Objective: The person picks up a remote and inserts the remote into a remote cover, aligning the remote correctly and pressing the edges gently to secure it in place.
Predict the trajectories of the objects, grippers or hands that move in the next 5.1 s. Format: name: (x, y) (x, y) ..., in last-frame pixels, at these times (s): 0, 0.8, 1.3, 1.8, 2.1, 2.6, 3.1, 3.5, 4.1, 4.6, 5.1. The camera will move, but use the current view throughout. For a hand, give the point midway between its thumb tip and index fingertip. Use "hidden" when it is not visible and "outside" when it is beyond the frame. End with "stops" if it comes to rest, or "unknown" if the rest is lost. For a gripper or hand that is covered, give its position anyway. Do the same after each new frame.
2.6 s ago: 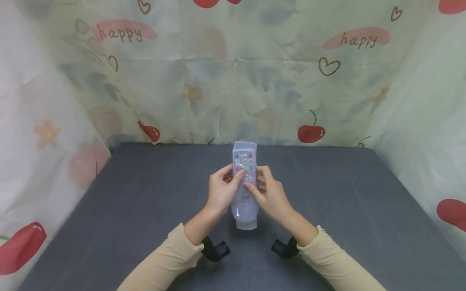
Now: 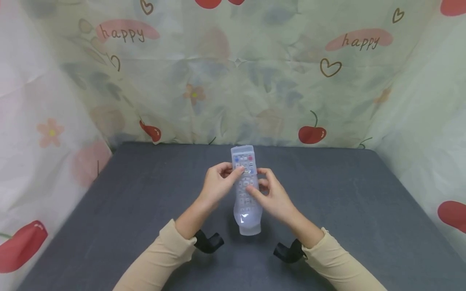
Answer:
right hand: (250, 179) (255, 169) (256, 171) (258, 174) (259, 178) (258, 178) (250, 178) (255, 175) stops

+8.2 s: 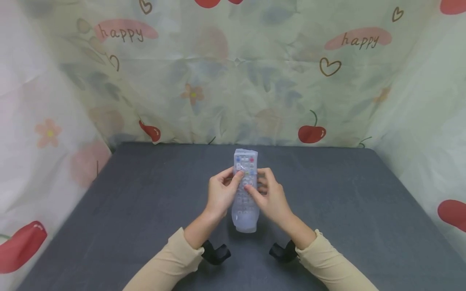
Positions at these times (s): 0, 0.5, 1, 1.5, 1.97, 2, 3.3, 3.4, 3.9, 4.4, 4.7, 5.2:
right hand: (248, 179) (251, 177) (250, 176) (252, 174) (250, 177) (250, 177) (257, 179) (258, 179) (257, 182) (254, 177) (247, 179) (250, 179)

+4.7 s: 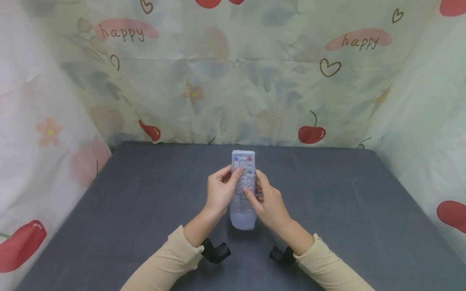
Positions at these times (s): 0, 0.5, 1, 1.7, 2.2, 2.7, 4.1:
white remote control: (243, 189) (249, 190) (248, 192) (248, 189) (250, 189) (246, 190) (259, 179)
translucent silicone remote cover: (243, 196) (248, 196) (248, 198) (247, 195) (250, 196) (247, 196) (257, 180)
left hand: (242, 166) (240, 165) (239, 170) (240, 172) (245, 166) (242, 170) (236, 175)
right hand: (247, 179) (251, 179) (251, 179) (253, 177) (253, 177) (249, 179) (259, 184)

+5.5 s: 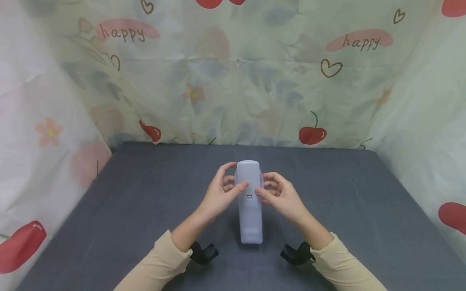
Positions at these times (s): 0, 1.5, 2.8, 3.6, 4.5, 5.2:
white remote control: (250, 200) (245, 209) (246, 213) (244, 215) stops
translucent silicone remote cover: (250, 212) (245, 220) (244, 225) (243, 227) stops

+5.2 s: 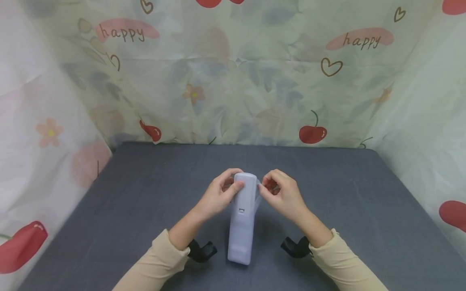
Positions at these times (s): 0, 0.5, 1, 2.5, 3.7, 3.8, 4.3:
white remote control: (242, 215) (243, 217) (248, 218) (248, 208) stops
translucent silicone remote cover: (241, 227) (242, 229) (247, 230) (248, 219) stops
right hand: (260, 185) (257, 182) (260, 173) (256, 177) (249, 176) stops

